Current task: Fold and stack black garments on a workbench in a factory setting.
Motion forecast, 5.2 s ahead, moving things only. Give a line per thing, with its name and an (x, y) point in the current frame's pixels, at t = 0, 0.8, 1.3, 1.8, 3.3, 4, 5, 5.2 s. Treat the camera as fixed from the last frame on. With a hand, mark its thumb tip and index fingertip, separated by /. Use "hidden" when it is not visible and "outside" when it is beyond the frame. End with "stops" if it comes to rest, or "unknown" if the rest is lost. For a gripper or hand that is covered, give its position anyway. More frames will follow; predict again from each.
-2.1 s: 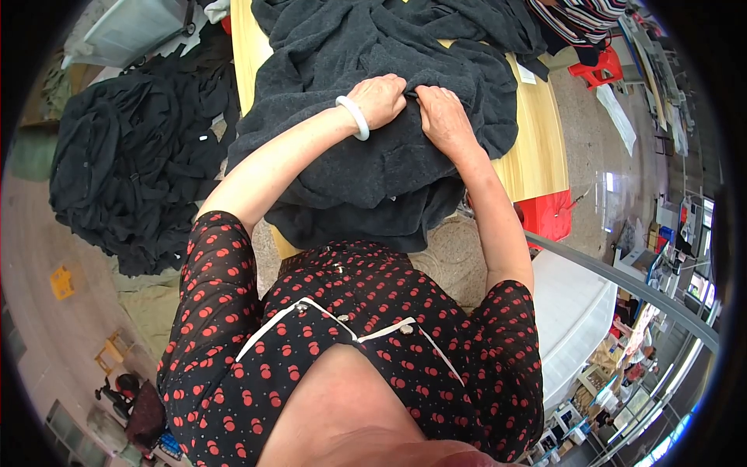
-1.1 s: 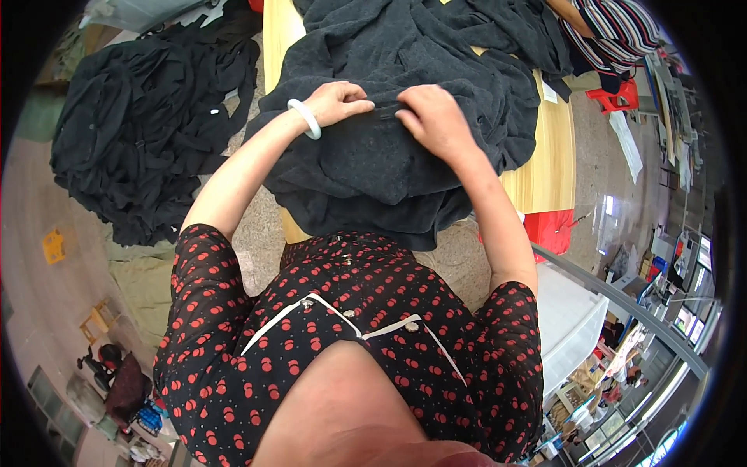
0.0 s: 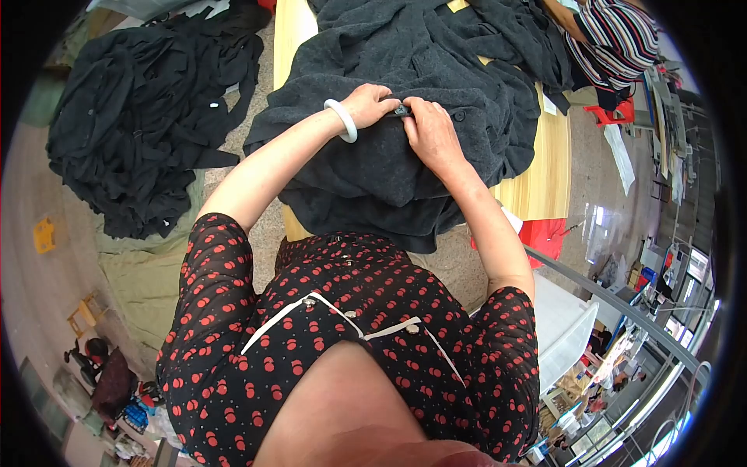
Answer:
left hand: (399, 104)/(390, 107) (390, 110)/(388, 104) (397, 109)/(401, 103) (336, 116)/(340, 115) (349, 119)/(342, 127) (349, 138)/(341, 132) (332, 135)/(336, 121) (332, 135)/(337, 123)
right hand: (409, 120)/(409, 108) (414, 115)/(413, 114) (417, 117)/(411, 111) (404, 100)/(404, 92) (352, 135)/(350, 131) (359, 133)/(361, 132) (355, 132)/(356, 132) (356, 133)/(353, 127)

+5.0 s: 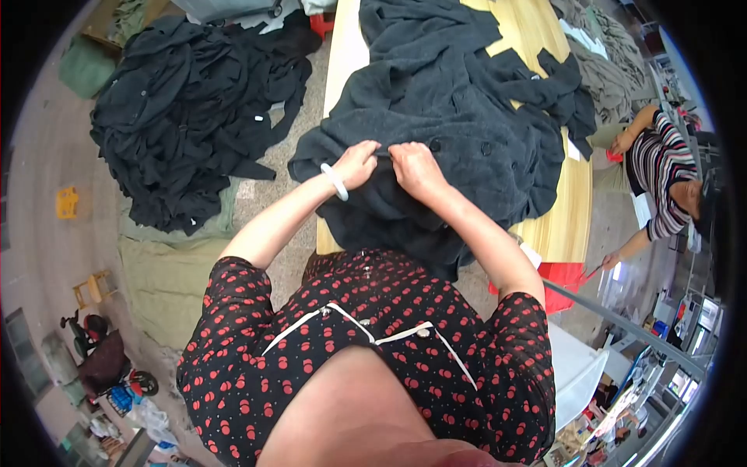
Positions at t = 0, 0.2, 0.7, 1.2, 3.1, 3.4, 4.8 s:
dark gray buttoned cardigan: (430, 152) (425, 152) (368, 100) (108, 43) hidden hidden hidden
dark gray buttoned cardigan: hidden hidden (459, 175) (459, 175) (405, 53) (379, 85) (433, 127)
left hand: (373, 158)/(378, 146) (374, 158)/(379, 148) (247, 23)/(245, 23) (110, 50)/(114, 51) unknown
right hand: (394, 158)/(395, 157) (395, 158)/(393, 153) (431, 159)/(443, 140) (484, 162)/(492, 153) unknown

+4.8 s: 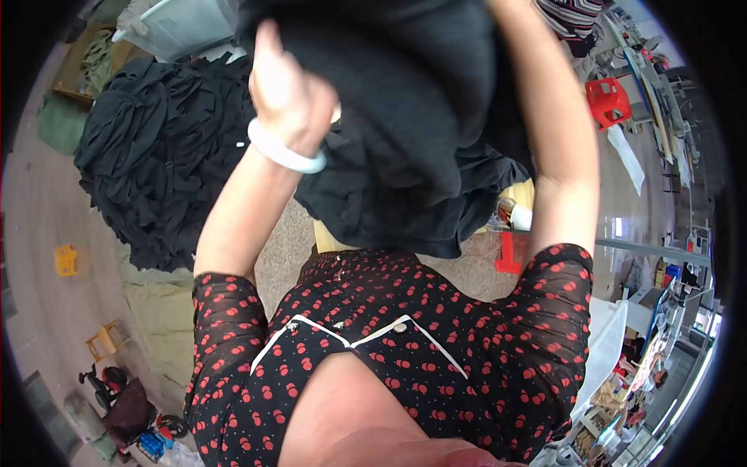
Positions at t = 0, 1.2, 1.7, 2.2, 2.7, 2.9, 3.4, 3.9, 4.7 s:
dark gray buttoned cardigan: (397, 88) (371, 155) (384, 156) (392, 165) (412, 153) (415, 152) (414, 145) (402, 126) (420, 135)
left hand: (262, 26)/(294, 13) (224, 163)/(224, 167) (246, 147)/(235, 144) (422, 151)/(428, 139) (447, 124)/(434, 111) (434, 128)/(429, 113) (467, 117)/(455, 119) (461, 115)/(453, 121) (449, 126)/(448, 120)

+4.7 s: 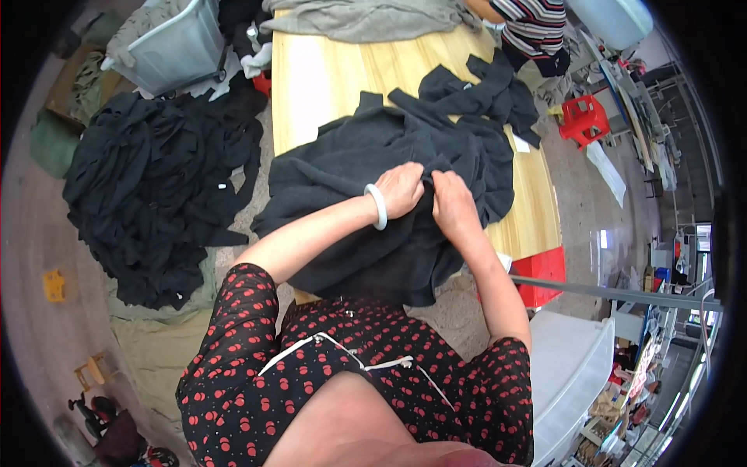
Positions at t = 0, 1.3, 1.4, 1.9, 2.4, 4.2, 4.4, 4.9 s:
dark gray buttoned cardigan: (391, 187) (390, 192) (390, 193) (388, 195) (390, 190) (381, 195) (378, 197) (376, 199)
left hand: (417, 182)/(416, 175) (366, 196)/(369, 183) (364, 196)/(367, 185) (410, 182)/(401, 177) (411, 181)/(406, 182) (359, 181)/(353, 184) (362, 192)/(357, 187) (371, 205)/(370, 194)
right hand: (440, 188)/(436, 177) (434, 180)/(436, 167) (417, 186)/(417, 171) (416, 190)/(418, 187) (417, 193)/(418, 182) (414, 182)/(414, 175) (374, 204)/(377, 191) (379, 209)/(383, 207)

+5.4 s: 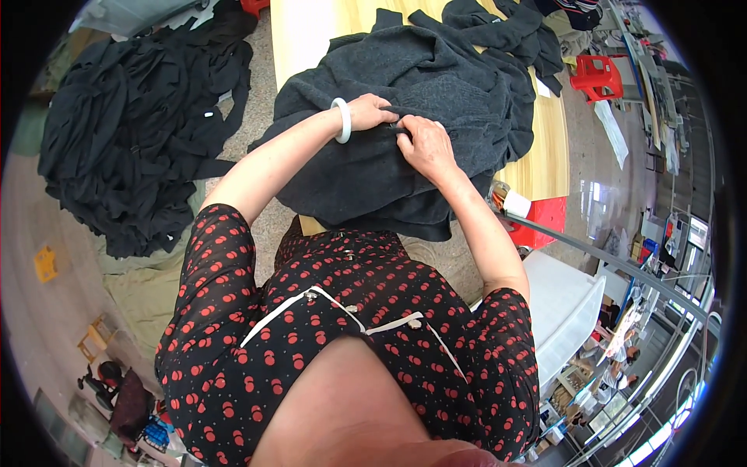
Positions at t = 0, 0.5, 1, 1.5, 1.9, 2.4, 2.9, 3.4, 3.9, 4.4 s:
dark gray buttoned cardigan: (397, 128) (399, 126) (398, 126) (398, 128) (403, 115) (394, 123) (393, 125) (391, 123) (389, 122) (385, 117)
left hand: (395, 119)/(390, 119) (396, 120)/(386, 118) (389, 131)/(381, 126) (385, 129)/(383, 126) (417, 123)/(410, 120) (362, 112)/(359, 110) (359, 139)/(359, 124) (364, 121)/(367, 120) (367, 132)/(356, 124) (368, 143)/(363, 134)
right hand: (406, 134)/(406, 130) (404, 132)/(406, 125) (402, 131)/(407, 131) (409, 134)/(408, 132) (454, 121)/(455, 113) (380, 134)/(383, 123) (372, 145)/(375, 146) (371, 133)/(373, 132) (375, 128)/(379, 128) (379, 136)/(384, 139)

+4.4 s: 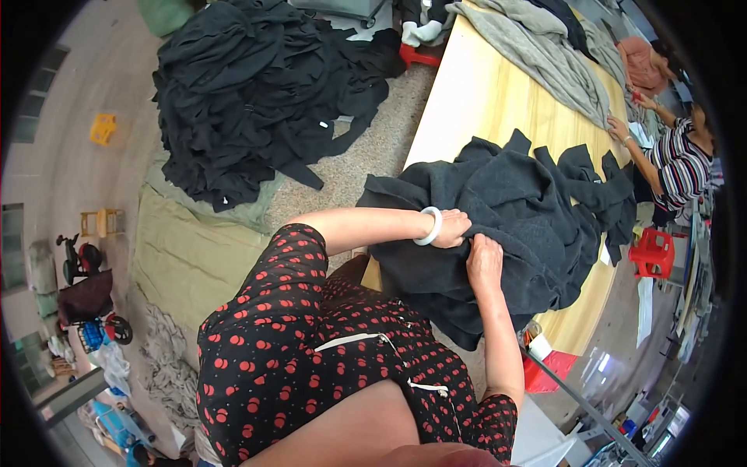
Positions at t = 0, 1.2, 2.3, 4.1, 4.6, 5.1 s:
dark gray buttoned cardigan: (484, 228) (317, 2) hidden hidden hidden hidden
dark gray buttoned cardigan: hidden (516, 238) (529, 242) (567, 254) (473, 227) (494, 241)
left hand: (460, 240)/(459, 231) outside (472, 206)/(485, 210) outside/(529, 16) (336, 167)/(324, 161) (483, 188)/(497, 183)
right hand: (473, 241)/(475, 245) (546, 282)/(558, 279) (476, 251)/(485, 243) (646, 250)/(660, 226) (493, 294)/(500, 279) (477, 275)/(479, 273)

